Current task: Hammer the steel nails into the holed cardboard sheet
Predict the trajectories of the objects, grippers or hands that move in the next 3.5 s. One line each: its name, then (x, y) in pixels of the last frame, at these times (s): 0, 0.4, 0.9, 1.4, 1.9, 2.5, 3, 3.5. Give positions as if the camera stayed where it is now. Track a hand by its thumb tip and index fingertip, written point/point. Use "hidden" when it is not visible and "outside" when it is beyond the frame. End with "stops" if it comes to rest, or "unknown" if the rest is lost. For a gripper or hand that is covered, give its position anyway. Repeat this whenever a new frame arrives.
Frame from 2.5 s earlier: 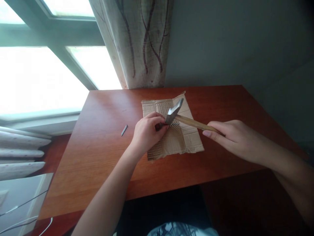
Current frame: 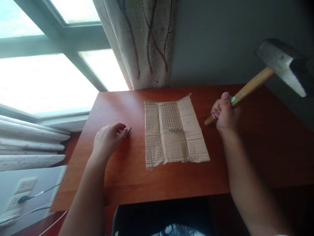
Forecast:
wooden-handled hammer: (260, 80) (270, 85) (257, 89) (259, 89) (261, 89) (261, 89) (263, 89) (264, 88)
steel nail: (128, 132) (129, 129) (133, 128) (132, 127) (131, 125) (162, 125) (166, 126) (166, 125)
left hand: (127, 130)/(126, 131) (128, 131)/(128, 132) (131, 130)/(130, 132) (131, 129)/(129, 133) (130, 127)/(128, 131) (162, 128)/(161, 126) (164, 128)/(165, 128) (164, 127)/(165, 128)
right hand: (224, 93)/(225, 111) (228, 96)/(227, 114) (221, 99)/(221, 116) stops

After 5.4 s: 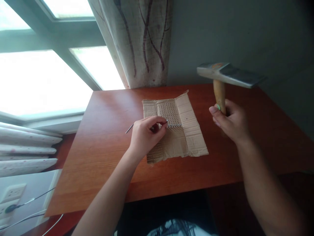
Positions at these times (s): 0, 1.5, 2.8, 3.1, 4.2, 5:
wooden-handled hammer: (219, 88) (193, 118) (190, 120) (188, 119) hidden (254, 78)
left hand: (163, 126)/(165, 127) (163, 128)/(165, 127) (164, 131)/(163, 126) (164, 131)/(163, 126) (165, 131)/(164, 125) (132, 123)/(133, 123)
right hand: (210, 111)/(219, 119) (206, 133)/(227, 140) (201, 133)/(219, 141) (200, 133)/(215, 140) unknown

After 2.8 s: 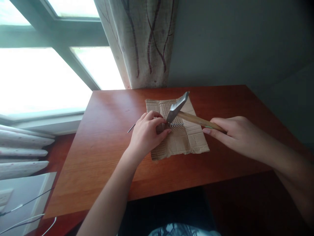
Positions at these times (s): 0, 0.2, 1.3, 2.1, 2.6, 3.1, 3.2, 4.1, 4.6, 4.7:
wooden-handled hammer: (192, 119) (191, 118) hidden (249, 82) (259, 87) stops
steel nail: (132, 128) (132, 128) (132, 128) (132, 127) (132, 126) (143, 117) (147, 117) (167, 123) stops
left hand: (168, 130)/(166, 125) (168, 129)/(166, 125) (169, 129)/(167, 124) (136, 122)/(136, 122) (130, 129)/(129, 131) (147, 121)/(144, 119) (151, 121)/(147, 119) (165, 125)/(165, 125) stops

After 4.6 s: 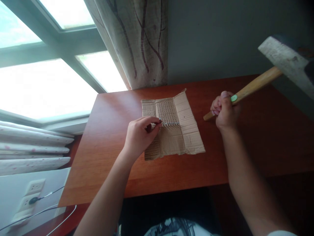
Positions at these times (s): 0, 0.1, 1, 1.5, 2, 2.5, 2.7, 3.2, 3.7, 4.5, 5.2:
wooden-handled hammer: (264, 79) (264, 79) (264, 78) (260, 78) (198, 109) (183, 116) (186, 114) (184, 118) (182, 119) stops
right hand: (225, 91)/(223, 107) (225, 90)/(223, 107) (222, 91)/(223, 106) (220, 91)/(221, 106) (205, 122)/(223, 129) (196, 130)/(218, 137) (198, 129)/(221, 137) (197, 130)/(215, 139) (195, 130)/(215, 139) (194, 134)/(212, 142) (194, 133)/(213, 141)

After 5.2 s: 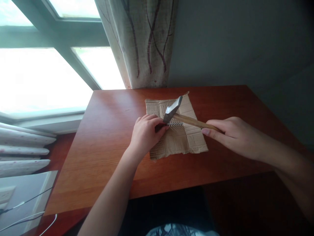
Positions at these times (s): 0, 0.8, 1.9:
wooden-handled hammer: (188, 120) (190, 121) (223, 104)
right hand: (201, 132)/(217, 140) (202, 134)/(215, 143) (220, 117)/(220, 119)

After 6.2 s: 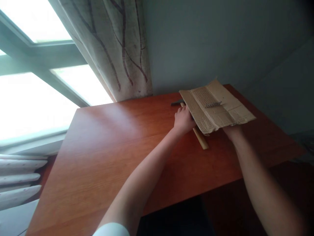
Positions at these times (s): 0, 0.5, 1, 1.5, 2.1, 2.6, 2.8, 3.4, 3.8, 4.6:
left hand: (197, 118)/(193, 110) (197, 116)/(193, 108) (195, 119)/(191, 105) (153, 133)/(155, 130) (147, 137)/(150, 127) (147, 138)/(152, 129) stops

